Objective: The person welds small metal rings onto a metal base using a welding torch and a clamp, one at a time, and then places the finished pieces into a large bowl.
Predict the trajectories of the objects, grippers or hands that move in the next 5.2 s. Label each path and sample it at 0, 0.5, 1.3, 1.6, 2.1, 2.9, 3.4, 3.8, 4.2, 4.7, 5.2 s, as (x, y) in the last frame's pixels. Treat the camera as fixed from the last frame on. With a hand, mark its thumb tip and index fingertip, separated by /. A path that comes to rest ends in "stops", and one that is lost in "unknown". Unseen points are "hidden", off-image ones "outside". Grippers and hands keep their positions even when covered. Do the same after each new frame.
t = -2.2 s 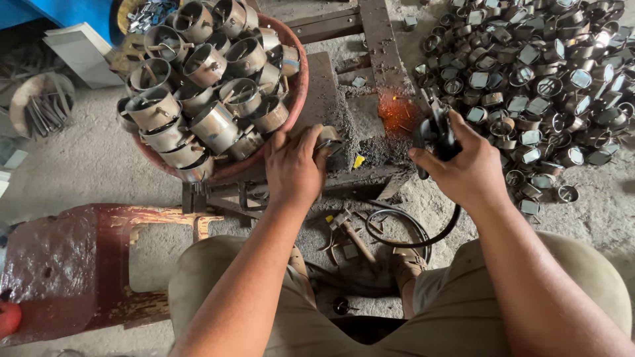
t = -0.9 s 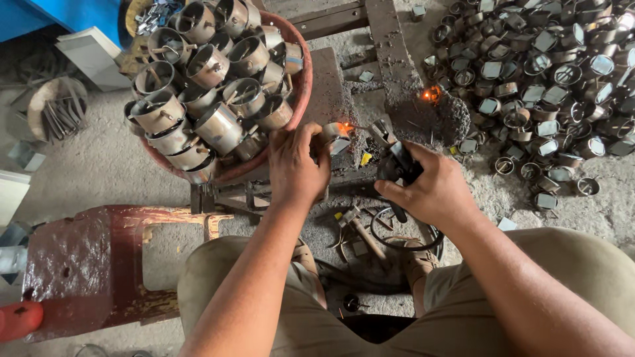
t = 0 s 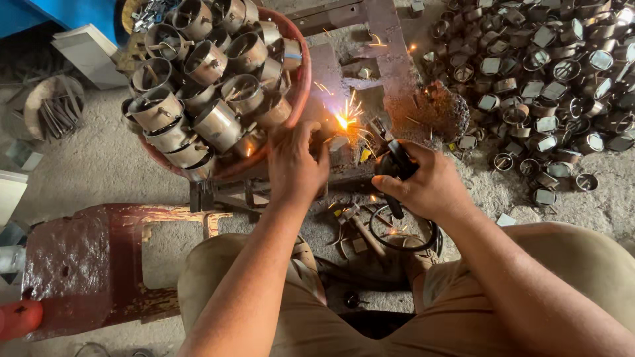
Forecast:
black welding electrode holder: (396, 159) (394, 161) (498, 115) (538, 100) (548, 103) (562, 129) (496, 117) (473, 117) (463, 129) (437, 127) (419, 138)
short metal ring with square plate: (334, 136) (334, 137) (330, 133) (346, 157) (375, 197) hidden hidden hidden hidden hidden hidden
short metal ring with square plate: (204, 62) (204, 62) (204, 62) (204, 62) (204, 62) (204, 62) (204, 62) (204, 62) (262, 91) (333, 126) (339, 131)
left hand: (326, 142)/(317, 126) (325, 144)/(315, 129) (319, 150)/(315, 126) (330, 169)/(328, 142) (345, 203)/(359, 170) (451, 191)/(438, 122) (23, 86)/outside (261, 113)/(237, 81) (224, 75)/(217, 71) (308, 129)/(307, 116) (317, 140)/(318, 132)
right hand: (378, 183)/(387, 162) (377, 182)/(384, 162) (530, 90)/(494, 96) (584, 74)/(538, 79) (604, 71)/(558, 80) (616, 95)/(586, 96) (508, 70)/(491, 76) (481, 88)/(470, 95) (470, 96)/(461, 104) (429, 115)/(433, 108) (393, 161)/(420, 120)

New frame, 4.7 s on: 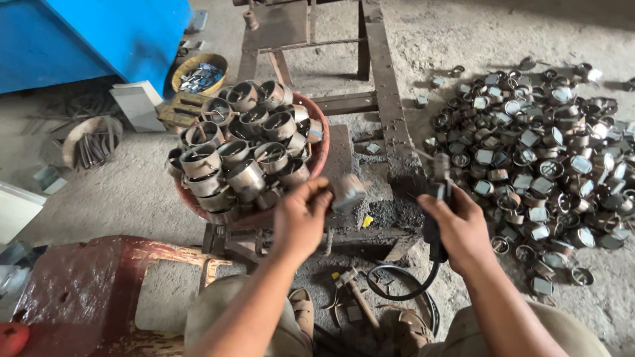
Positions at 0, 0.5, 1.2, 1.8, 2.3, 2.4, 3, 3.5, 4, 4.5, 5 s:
black welding electrode holder: (438, 206) (421, 214) (407, 220) (402, 224) (401, 224) (403, 222) (400, 225) (397, 224) (397, 226) (413, 214) (411, 215)
left hand: (324, 193)/(324, 181) (328, 201)/(330, 194) (321, 204)/(326, 189) (320, 207)/(330, 192) (321, 207)/(330, 192) (320, 207)/(330, 192) (323, 213)/(331, 192) (325, 206)/(331, 192) (325, 207)/(333, 191) (325, 205)/(327, 193) (325, 211)/(329, 206)
right hand: (431, 195)/(434, 189) (396, 232)/(423, 198) (386, 244)/(412, 203) (383, 245)/(408, 202) (381, 245)/(406, 205) (381, 243)/(406, 202) (380, 245)/(404, 203) (377, 245)/(404, 202) (377, 244)/(403, 204) (390, 230)/(416, 190) (387, 233)/(416, 193)

